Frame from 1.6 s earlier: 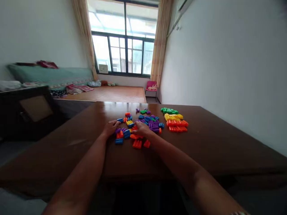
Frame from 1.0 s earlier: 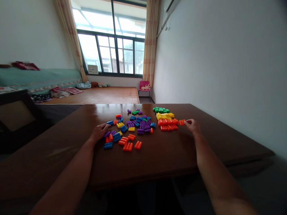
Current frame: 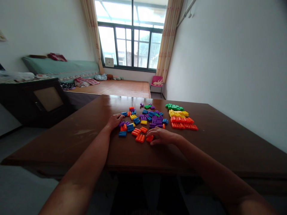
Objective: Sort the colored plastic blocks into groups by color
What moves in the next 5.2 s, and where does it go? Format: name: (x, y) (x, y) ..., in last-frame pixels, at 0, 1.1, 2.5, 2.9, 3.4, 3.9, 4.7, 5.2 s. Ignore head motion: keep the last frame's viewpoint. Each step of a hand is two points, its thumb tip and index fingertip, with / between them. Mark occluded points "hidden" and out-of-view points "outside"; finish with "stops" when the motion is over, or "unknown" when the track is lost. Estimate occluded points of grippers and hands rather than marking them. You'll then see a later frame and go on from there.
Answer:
orange block: (136, 133) (136, 133) (136, 133) (142, 128) (151, 126) (188, 122) hidden hidden
orange block: (140, 139) (140, 139) (140, 139) (140, 139) (140, 139) (140, 139) (142, 137) (196, 123)
right hand: (151, 145)/(146, 140) (157, 128)/(154, 126) (146, 131)/(146, 128) (141, 133)/(140, 129) (154, 130)/(150, 125) (188, 127)/(185, 123) (140, 143)/(141, 136) (195, 126)/(194, 122)

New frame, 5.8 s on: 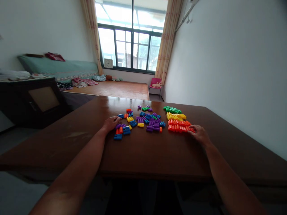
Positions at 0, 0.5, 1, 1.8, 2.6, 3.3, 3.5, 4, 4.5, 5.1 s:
orange block: (192, 130) (187, 132) (187, 132) hidden hidden hidden hidden hidden hidden hidden
orange block: (119, 131) (119, 131) (123, 128) (196, 124) (188, 124) hidden hidden hidden hidden hidden
small orange block: (161, 130) (161, 130) (161, 130) (161, 130) (161, 130) (162, 130) (173, 122) hidden hidden hidden
right hand: (190, 131)/(190, 129) (135, 134)/(129, 132) (124, 129)/(122, 128) (197, 125)/(200, 125) (184, 125)/(187, 126) (161, 132)/(158, 130) (173, 125)/(171, 123) (185, 121)/(186, 121) (133, 116)/(131, 116) (130, 117)/(129, 115)

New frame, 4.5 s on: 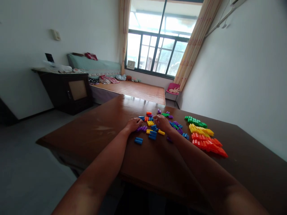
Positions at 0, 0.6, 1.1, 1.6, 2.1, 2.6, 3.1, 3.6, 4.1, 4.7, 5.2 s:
orange block: (147, 119) (147, 119) (207, 127) (214, 135) hidden hidden hidden hidden hidden hidden hidden
orange block: (149, 113) (149, 113) (149, 113) (149, 113) (149, 113) (148, 115) (197, 120) (220, 136) (218, 142) hidden hidden
right hand: (155, 120)/(153, 119) (150, 120)/(150, 118) (207, 126)/(208, 128) (211, 134)/(214, 137) (161, 121)/(159, 120) (147, 114)/(147, 113) (201, 119)/(196, 117) (218, 139)/(218, 132) (220, 146)/(216, 141) (222, 130)/(219, 127) (177, 142)/(173, 133)

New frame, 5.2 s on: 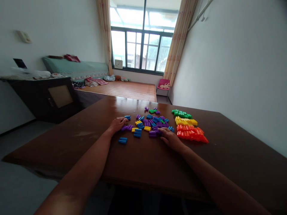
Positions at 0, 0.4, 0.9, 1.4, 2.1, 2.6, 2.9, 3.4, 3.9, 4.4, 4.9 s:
yellow block: (147, 128) (147, 128) (147, 128) (147, 128) (152, 119) (191, 121) (194, 122) stops
purple block: (159, 133) (155, 130) (155, 130) (155, 130) (155, 130) (155, 130) (155, 130) (154, 131) (157, 121) (206, 123) (208, 125)
right hand: (162, 137)/(157, 129) (177, 125)/(174, 122) (163, 138)/(159, 134) (163, 133)/(159, 132) (153, 121)/(151, 117) (189, 122)/(192, 122) (189, 115)/(190, 117) (157, 130)/(154, 128) (156, 124)/(154, 120) (205, 118)/(207, 119) (207, 126)/(209, 125)

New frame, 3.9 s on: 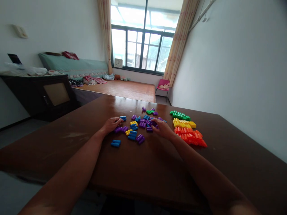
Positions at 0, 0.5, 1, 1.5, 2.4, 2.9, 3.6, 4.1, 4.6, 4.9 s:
purple block: (154, 124) (205, 127) stops
purple block: hidden hidden (176, 121) (176, 121) (176, 121) (176, 121) (176, 121) (166, 118) (194, 109) (217, 129)
right hand: (153, 126)/(151, 122) (205, 121)/(206, 122) (207, 129)/(208, 128) (184, 118)/(182, 115) (189, 116)/(186, 114) (168, 134)/(166, 130) (169, 124)/(166, 120) (166, 120)/(166, 118) (191, 113)/(192, 108) (215, 132)/(214, 129)

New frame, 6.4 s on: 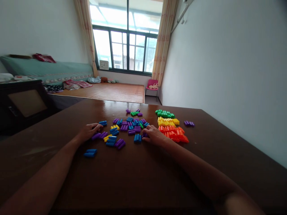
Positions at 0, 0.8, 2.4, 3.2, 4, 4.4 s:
purple block: (145, 134) (197, 127) stops
bunch of purple, blue and yellow blocks: (123, 131) (123, 131) (120, 132) (126, 127) (126, 125) (125, 125)
left hand: (102, 126)/(103, 128) (101, 126)/(102, 127) (103, 123)/(107, 125) (117, 119)/(122, 120) (124, 125)/(127, 122) (124, 126)/(128, 123)
right hand: (144, 139)/(143, 134) (196, 125)/(199, 127) (119, 146)/(111, 145) (132, 125)/(128, 122) (125, 134)/(127, 127) (132, 127)/(129, 119)

